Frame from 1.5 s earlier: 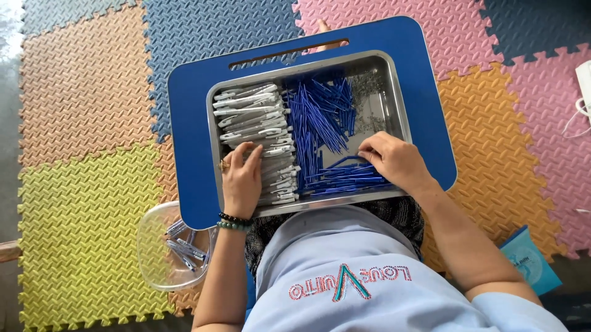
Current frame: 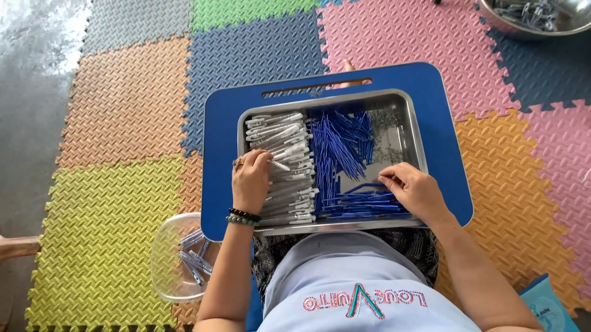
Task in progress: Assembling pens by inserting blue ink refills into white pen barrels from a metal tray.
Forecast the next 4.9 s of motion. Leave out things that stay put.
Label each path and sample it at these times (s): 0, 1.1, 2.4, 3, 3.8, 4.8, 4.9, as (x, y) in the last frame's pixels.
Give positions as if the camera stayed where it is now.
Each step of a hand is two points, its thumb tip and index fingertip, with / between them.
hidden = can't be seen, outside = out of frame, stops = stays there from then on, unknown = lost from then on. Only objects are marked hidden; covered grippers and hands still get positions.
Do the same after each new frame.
white pen barrel: (276, 164) (298, 196) (320, 191) (320, 190) (322, 192) (329, 203) (328, 203)
left hand: (270, 162)/(272, 156) (304, 195)/(304, 187) (327, 200)/(329, 194) (327, 199)/(329, 193) (327, 199)/(330, 189) (333, 207)/(336, 194) (333, 207)/(336, 193)
right hand: (383, 177)/(383, 177) (383, 176)/(381, 173) (383, 174)/(381, 171) (384, 175)/(382, 172) (382, 173)/(379, 171) (336, 198)/(328, 193) (335, 198)/(327, 193)

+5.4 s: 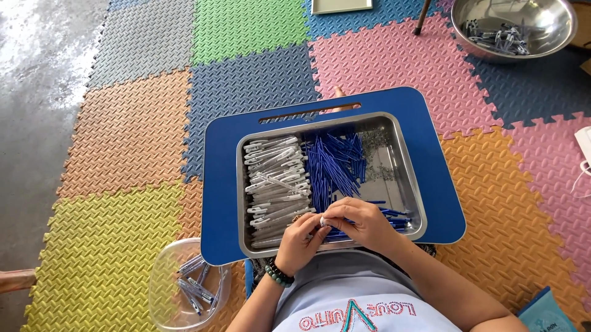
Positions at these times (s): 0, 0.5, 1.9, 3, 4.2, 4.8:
white pen barrel: (322, 223) (320, 220) (315, 214) (329, 220) (327, 214) (306, 210)
thin blue ink refill: hidden hidden (339, 174) (334, 194) (330, 197) hidden
left hand: (329, 227)/(330, 215) (324, 225)/(328, 214) (319, 222)/(323, 209) (328, 230)/(330, 210) (325, 226)/(327, 204) (308, 216)/(304, 198)
right hand: (329, 219)/(323, 216) (356, 194)/(355, 192) (343, 178)/(340, 168) (333, 199)/(334, 173) (332, 207)/(331, 184) (368, 167)/(372, 165)

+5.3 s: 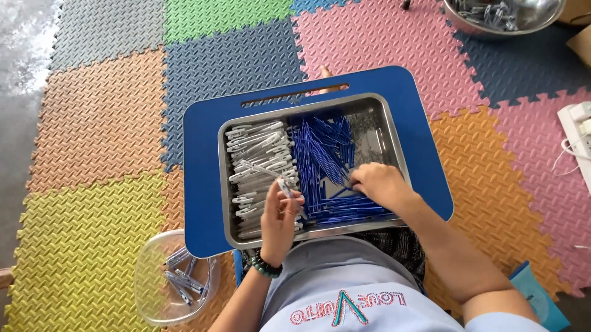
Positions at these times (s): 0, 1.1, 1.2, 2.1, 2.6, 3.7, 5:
white pen barrel: (289, 194) (311, 198) (311, 200) (307, 197) (306, 195) (311, 196) (154, 251)
blue pen plunger: (344, 190) (324, 162) (322, 162) (312, 171) (312, 172) (319, 177) hidden
left hand: (293, 200)/(278, 177) (312, 208)/(310, 188) (312, 208)/(311, 190) (306, 205)/(308, 190) (305, 203)/(307, 190) (308, 206)/(311, 194) (154, 257)/(158, 256)
right hand: (356, 188)/(358, 183) (323, 171)/(320, 147) (320, 168)/(318, 147) (313, 166)/(312, 158) (311, 167)/(312, 173) (316, 170)/(324, 183) (381, 168)/(369, 150)

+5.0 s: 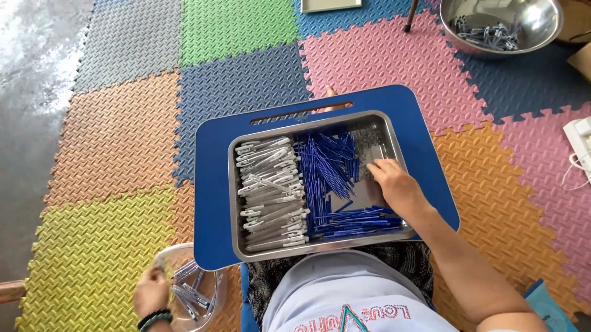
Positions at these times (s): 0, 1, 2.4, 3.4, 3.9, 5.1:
white pen barrel: hidden hidden (277, 204) (316, 215) stops
left hand: (159, 272)/(162, 271) (261, 185)/(258, 175) (285, 211)/(279, 197) (323, 224)/(316, 208) (319, 224)/(316, 207) (317, 221)/(313, 208)
right hand: (382, 182)/(369, 164) (370, 175)/(368, 175) (378, 182)/(380, 187) (371, 185)/(367, 184) (368, 184)/(374, 183) (327, 166)/(328, 167)

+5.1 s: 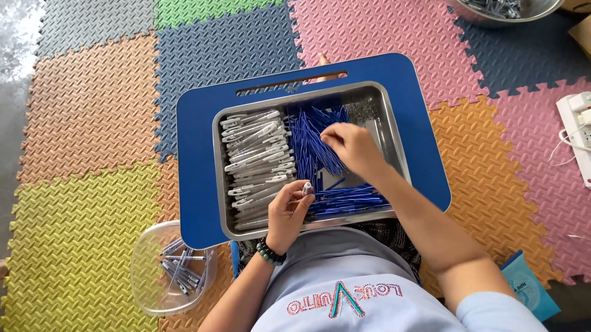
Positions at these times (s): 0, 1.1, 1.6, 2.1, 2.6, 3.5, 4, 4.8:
white pen barrel: (307, 190) (302, 184) (303, 183) (297, 181) (304, 183) (318, 181) (316, 182) (315, 187)
thin blue ink refill: (323, 145) (308, 142) (302, 171) hidden hidden hidden hidden hidden
blue pen plunger: hidden hidden hidden hidden hidden (347, 161) (347, 161) (320, 177)
left hand: (312, 196)/(308, 182) (307, 192)/(302, 175) (308, 192)/(303, 175) (303, 188)/(288, 166) (308, 193)/(295, 166) (319, 193)/(323, 177) (318, 193)/(322, 177) (319, 197)/(313, 170)
right hand: (323, 139)/(324, 140) (312, 135)/(314, 131) (304, 167)/(301, 161) (334, 180)/(340, 181) (333, 178)/(341, 179) (349, 167)/(341, 155) (347, 165)/(342, 157) (328, 180)/(324, 175)

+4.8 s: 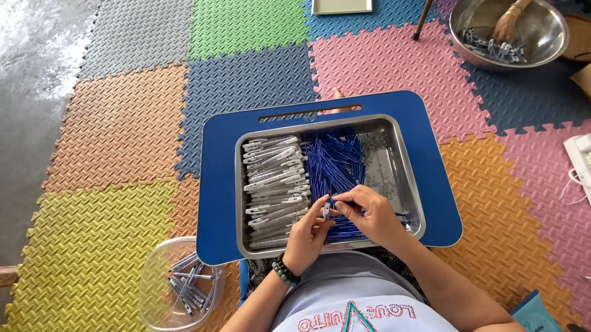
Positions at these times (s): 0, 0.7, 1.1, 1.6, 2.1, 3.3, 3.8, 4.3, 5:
white pen barrel: (326, 211) (335, 218) (337, 216) (336, 176) (325, 191) (324, 198) (323, 203) (297, 198) (129, 269)
blue pen plunger: (331, 201) (343, 204) (344, 195) (346, 147) (341, 168) (335, 184) (333, 190) hidden hidden
left hand: (329, 222)/(325, 195) (334, 228)/(340, 209) (337, 228)/(341, 204) (336, 190)/(338, 173) (318, 205)/(324, 192) (317, 213)/(319, 201) (316, 215)/(321, 206) (290, 209)/(295, 200) (130, 277)/(129, 275)
right hand: (338, 204)/(335, 199) (338, 213)/(343, 207) (340, 211)/(335, 185) (342, 147)/(341, 135) (345, 164)/(345, 155) (341, 180)/(335, 177) (336, 188)/(329, 186) (343, 181)/(336, 170) (421, 170)/(426, 157)

